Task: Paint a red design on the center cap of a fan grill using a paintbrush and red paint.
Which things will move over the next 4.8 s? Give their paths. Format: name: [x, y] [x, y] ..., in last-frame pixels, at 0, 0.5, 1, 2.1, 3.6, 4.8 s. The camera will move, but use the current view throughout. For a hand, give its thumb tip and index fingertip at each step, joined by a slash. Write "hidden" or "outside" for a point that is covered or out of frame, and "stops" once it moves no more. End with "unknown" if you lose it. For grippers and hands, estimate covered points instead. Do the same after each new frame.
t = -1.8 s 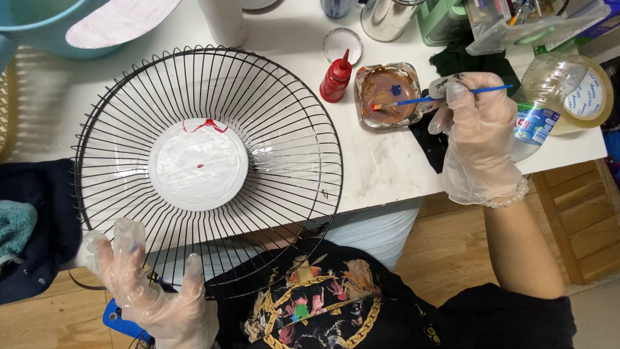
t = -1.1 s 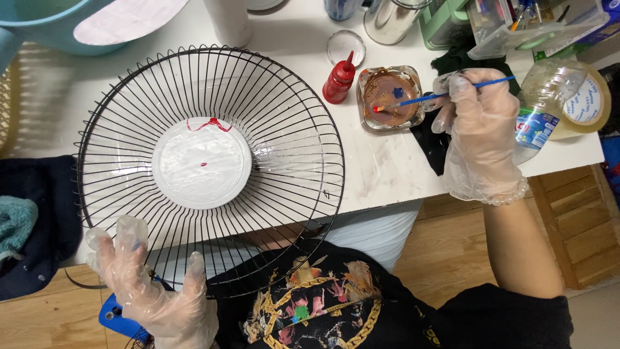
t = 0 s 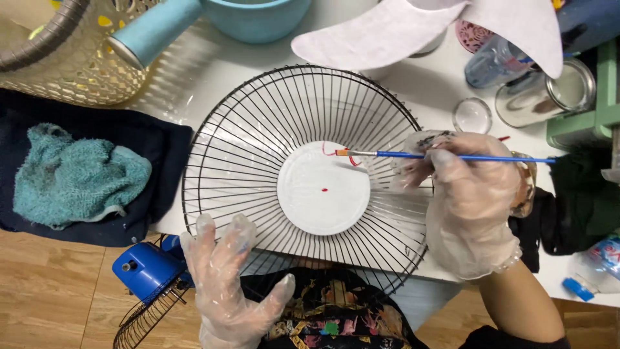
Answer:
blue-handled paintbrush: [446, 157] [439, 142] [436, 144] [431, 148] [444, 148] [430, 147]
left hand: [289, 275]/[245, 246] [288, 270]/[240, 237] [288, 271]/[249, 231] stops
right hand: [437, 152]/[448, 145] [417, 136]/[442, 126] [409, 137]/[437, 138] [400, 140]/[428, 144] [418, 144]/[441, 128] [402, 144]/[414, 140]

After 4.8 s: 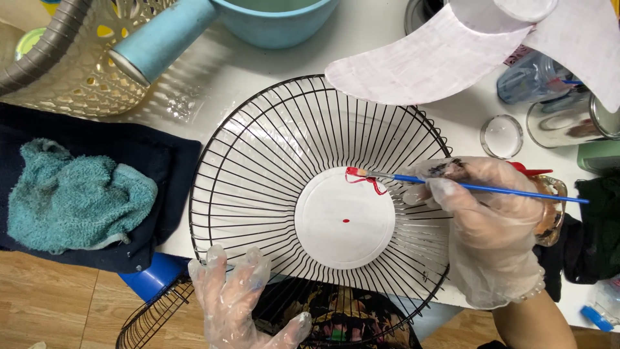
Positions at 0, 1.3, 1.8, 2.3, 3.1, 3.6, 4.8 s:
blue-handled paintbrush: [470, 186] [487, 187] [470, 189] [463, 188] [485, 189] [466, 188] [466, 187]
right hand: [438, 179]/[451, 175] [451, 179]/[464, 168] [435, 181]/[448, 179] [433, 180]/[445, 171] [448, 177]/[444, 173] [429, 178]/[440, 176] [429, 179]/[438, 179]

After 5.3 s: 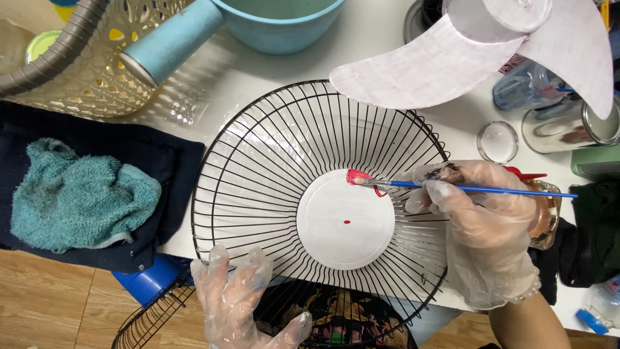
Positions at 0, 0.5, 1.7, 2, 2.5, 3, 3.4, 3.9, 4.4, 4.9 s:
blue-handled paintbrush: [464, 188] [463, 189] [489, 206] [479, 203] [494, 219] [470, 246] [472, 252] [479, 261] [476, 257] [463, 260]
left hand: [307, 313]/[266, 270] [306, 314]/[264, 272] [304, 310]/[270, 266] [304, 312]/[263, 276] [303, 311]/[263, 275] [303, 313]/[264, 269] [301, 315]/[261, 273] [299, 317]/[254, 282] [300, 314]/[255, 279] [300, 312]/[260, 269]
right hand: [432, 180]/[441, 182] [432, 185]/[441, 180] [455, 195]/[465, 192] [449, 192]/[466, 195] [461, 201]/[468, 200] [443, 235]/[469, 231] [445, 236]/[438, 216] [446, 239]/[442, 220] [447, 238]/[446, 221] [434, 235]/[423, 217]

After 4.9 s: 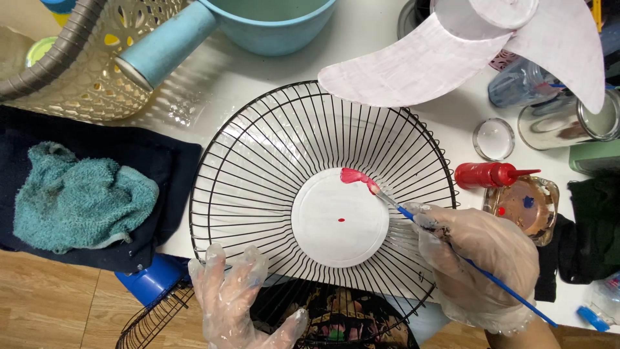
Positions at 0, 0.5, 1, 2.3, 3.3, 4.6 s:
blue-handled paintbrush: [463, 256] [458, 256] [454, 272] [486, 260] [530, 260] [608, 291]
left hand: [301, 310]/[262, 268] [302, 309]/[256, 273] [302, 309]/[258, 273] [302, 311]/[261, 269] [301, 318]/[255, 292] [323, 331]/[299, 328]
right hand: [434, 232]/[423, 214] [431, 228]/[422, 213] [428, 248]/[419, 225] [447, 235]/[434, 217] [498, 251]/[460, 214] [596, 282]/[597, 274]

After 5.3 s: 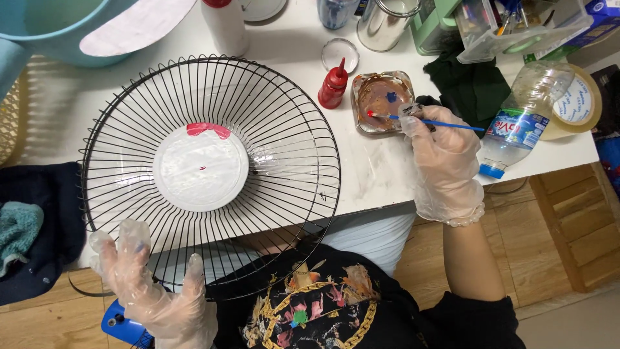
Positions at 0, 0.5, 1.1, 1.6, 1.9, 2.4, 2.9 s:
blue-handled paintbrush: [426, 121] [461, 125] [299, 119] [296, 95] [291, 99] [304, 107] [302, 102]
left hand: [197, 257]/[143, 248] [190, 256]/[129, 245] [180, 250]/[119, 230] [184, 249]/[129, 233] [187, 251]/[136, 231] [191, 255]/[146, 235] [188, 253]/[142, 233]
right hand: [413, 118]/[418, 112] [438, 118]/[443, 114] [262, 111]/[266, 109] [267, 102]/[275, 95] [264, 106]/[274, 100] [279, 111]/[290, 106] [277, 109]/[288, 100]

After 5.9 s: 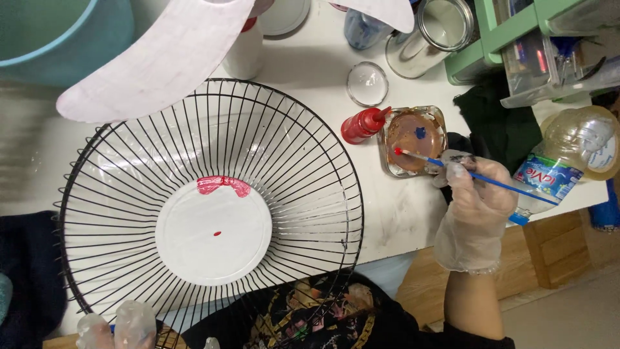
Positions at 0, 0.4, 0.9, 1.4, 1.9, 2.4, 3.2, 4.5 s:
blue-handled paintbrush: [477, 176] [485, 161] [369, 212] [339, 214] [352, 212] [347, 214] [341, 224] [354, 191]
right hand: [454, 165]/[465, 166] [480, 146]/[484, 161] [330, 212]/[344, 209] [306, 208]/[314, 190] [310, 194]/[301, 184] [310, 197]/[310, 198] [308, 207]/[318, 201] [314, 183]/[316, 189]

